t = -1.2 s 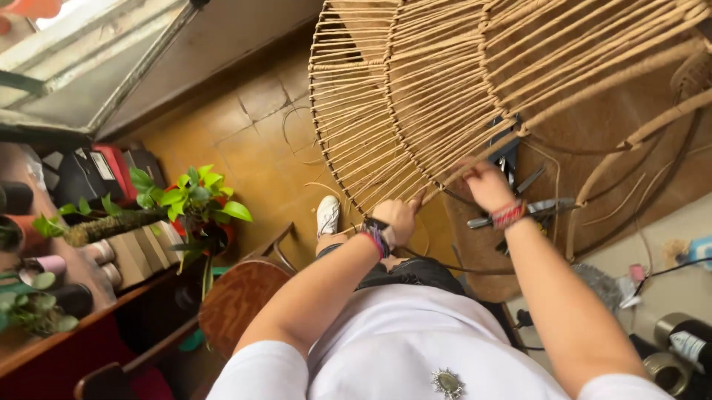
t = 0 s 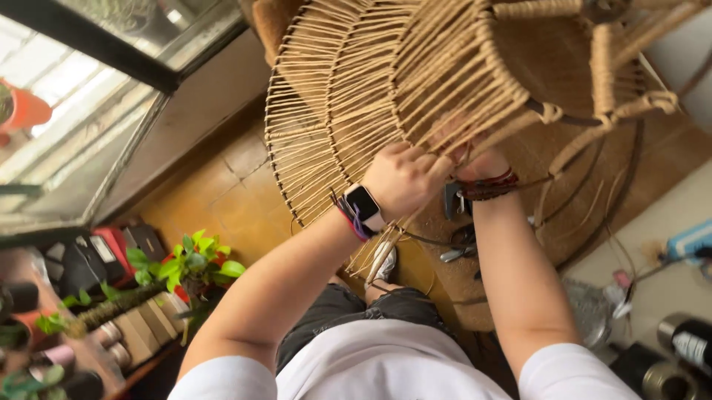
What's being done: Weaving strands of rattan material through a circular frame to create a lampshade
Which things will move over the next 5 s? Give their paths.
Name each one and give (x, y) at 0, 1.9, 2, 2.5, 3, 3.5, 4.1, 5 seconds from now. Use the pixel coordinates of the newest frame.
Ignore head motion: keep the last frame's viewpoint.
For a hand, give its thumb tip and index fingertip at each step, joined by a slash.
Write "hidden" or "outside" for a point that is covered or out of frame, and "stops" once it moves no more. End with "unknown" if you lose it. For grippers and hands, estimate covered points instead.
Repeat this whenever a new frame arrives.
woven rattan lampshade: (445, 100) (424, 157) (424, 153) (423, 155) (423, 159) (421, 162) (424, 157) (427, 160)
long rattan strand: (458, 156) (386, 266) (380, 275) (382, 264) (384, 256) (390, 262) (394, 270) (370, 295)
left hand: (447, 168)/(440, 170) (383, 258)/(387, 274) (381, 255)/(384, 268) (384, 241)/(385, 249) (375, 233)/(375, 248) (372, 239)/(371, 254) (380, 269)/(380, 238) (381, 273)/(386, 287)
right hand: (473, 126)/(462, 120) (361, 324)/(360, 332) (355, 319)/(352, 332) (381, 280)/(373, 280) (394, 272)/(383, 278) (404, 280)/(397, 274) (451, 219)/(429, 213) (364, 329)/(362, 341)

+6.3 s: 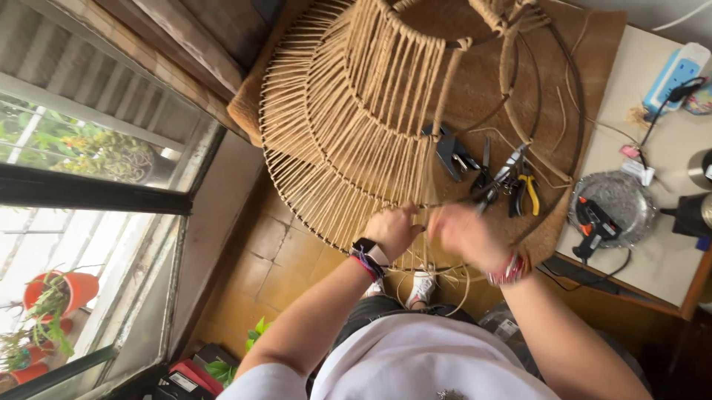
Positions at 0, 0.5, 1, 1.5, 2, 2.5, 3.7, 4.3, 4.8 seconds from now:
long rattan strand: (431, 217) (444, 171) (437, 186) (479, 206) (427, 236) (428, 190) (439, 169) (427, 228) (463, 219)
left hand: (427, 227)/(414, 222) (427, 224)/(417, 221) (403, 203)/(409, 207) (402, 197)/(410, 203) (423, 212)/(420, 238) (413, 201)/(407, 217) (406, 207)/(417, 215) (411, 222)/(416, 225) (406, 247)/(398, 256)
right hand: (448, 219)/(436, 232) (450, 184)/(433, 184) (429, 218)/(433, 222) (483, 245)/(496, 255) (428, 264)/(428, 265) (453, 114)/(443, 131) (467, 127)/(456, 146) (418, 256)/(420, 240) (458, 238)/(458, 250)

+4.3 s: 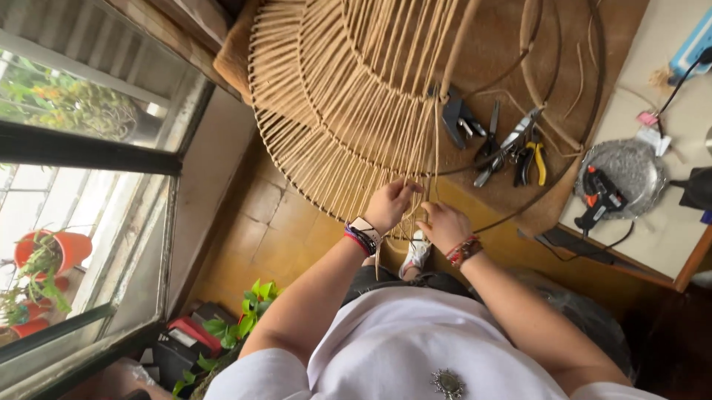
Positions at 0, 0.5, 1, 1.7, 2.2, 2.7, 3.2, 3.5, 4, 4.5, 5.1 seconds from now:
woven rattan lampshade: (412, 83) (414, 94) (418, 92) (423, 92) (417, 95) (423, 89) (410, 74) (413, 80) (412, 76) stops
long rattan strand: (432, 194) (470, 187) (488, 199) (481, 228) (484, 187) (454, 166) (430, 185) (443, 148) (451, 151) (449, 155) (449, 140)
left hand: (415, 188)/(420, 192) (408, 214)/(399, 223) (429, 228)/(429, 203) (444, 215)/(451, 223) (428, 207)/(432, 217) (407, 212)/(403, 211) (421, 152)/(437, 153) (437, 168)/(430, 171) (421, 154)/(425, 159) (422, 157)/(426, 160) (436, 171)/(418, 175)
right hand: (420, 223)/(423, 207) (464, 206)/(463, 218) (472, 214)/(464, 233) (473, 266)/(461, 253) (500, 283)/(505, 264) (438, 114)/(439, 135) (426, 233)/(430, 243) (454, 156)/(437, 144) (464, 171)/(458, 179) (426, 180)/(431, 193) (460, 128)/(443, 124)

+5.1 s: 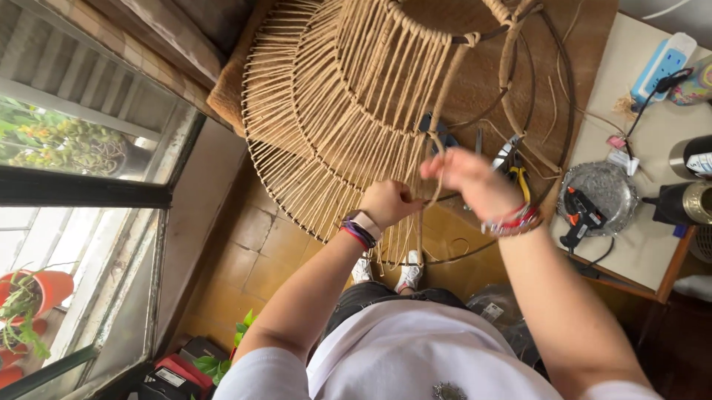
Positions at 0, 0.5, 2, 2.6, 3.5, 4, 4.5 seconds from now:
woven rattan lampshade: (398, 117) (405, 120) (405, 125) (406, 123) (381, 73) (381, 73) (377, 53)
long rattan strand: (438, 178) (434, 188) (461, 230) (452, 219) (348, 66) (348, 66) hidden
flat metal file: (503, 156) (503, 156) (503, 156) (500, 170) (379, 166) (386, 149) (376, 134)
left hand: (428, 205)/(410, 208) (425, 190)/(421, 214) (426, 225)/(436, 236) (429, 228)/(422, 228) (401, 181)/(402, 197) (349, 90)/(362, 95) (393, 17)/(403, 1)
right hand: (449, 170)/(433, 165) (445, 239)/(435, 236) (466, 249)/(460, 249) (466, 201)/(475, 207) (390, 234)/(404, 212) (393, 182)/(390, 174) (385, 153)/(395, 151)

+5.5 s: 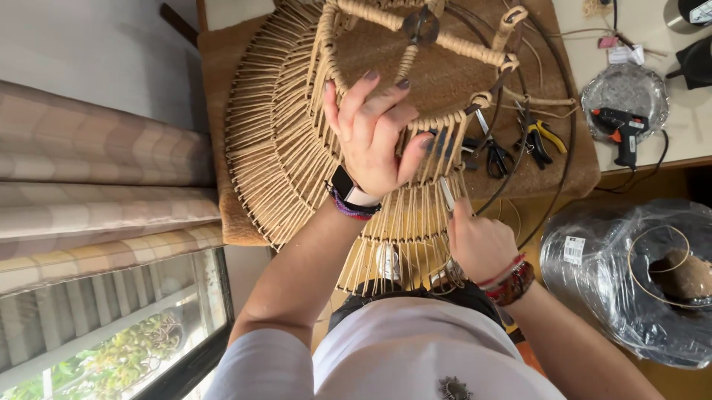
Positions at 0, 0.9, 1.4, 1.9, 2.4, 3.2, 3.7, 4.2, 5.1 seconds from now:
woven rattan lampshade: (395, 139) (400, 134) (402, 144) (408, 136) (408, 133) (410, 135) (411, 125) (411, 126) (421, 122)
flat metal file: (458, 217) (474, 238) (486, 241) (492, 227) (505, 231) (499, 232) (498, 225) (506, 225) (500, 211)
left hand: (427, 136)/(414, 112) (423, 134)/(413, 110) (427, 142)/(415, 113) (430, 139)/(417, 111) (429, 140)/(415, 114) (426, 142)/(415, 115) (429, 140)/(416, 112) (428, 142)/(416, 113) (415, 171)/(405, 146)
right hand: (448, 219)/(457, 209) (439, 207)/(442, 203) (458, 221)/(461, 205) (460, 208)/(466, 193) (460, 203)/(464, 200) (458, 204)/(464, 195) (458, 204)/(461, 193) (464, 199)/(460, 192) (480, 213)/(483, 207)

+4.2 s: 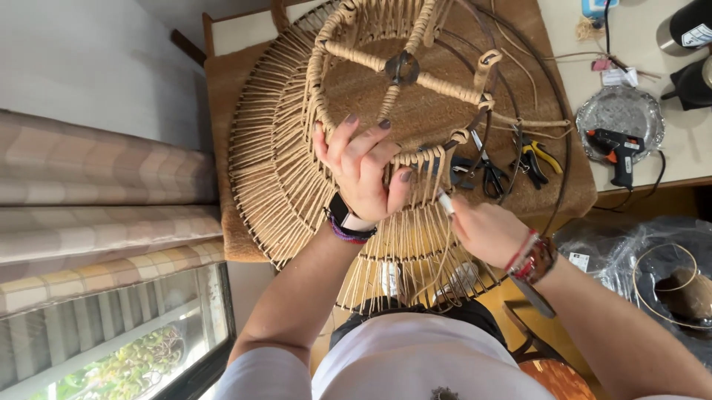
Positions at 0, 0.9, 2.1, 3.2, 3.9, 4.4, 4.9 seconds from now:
woven rattan lampshade: (395, 158) (404, 155) (420, 162) (400, 165) (397, 168) (397, 170) (400, 164)
long rattan strand: hidden hidden (469, 233) (453, 196) (447, 151) (431, 143) (489, 190)
flat metal file: (492, 250) (491, 237) (563, 174) hidden hidden hidden (585, 184)
left hand: (409, 175)/(398, 147) (398, 201)/(389, 177) (437, 211)/(447, 208) (466, 235)/(460, 227) (456, 198)/(454, 185) (436, 138)/(432, 138) (456, 148)/(465, 153)
right hand: (453, 223)/(450, 215) (469, 236)/(473, 230) (560, 184)/(564, 188) (451, 170)/(447, 178) (448, 167)/(455, 166) (422, 161)/(427, 150) (435, 169)/(449, 170)

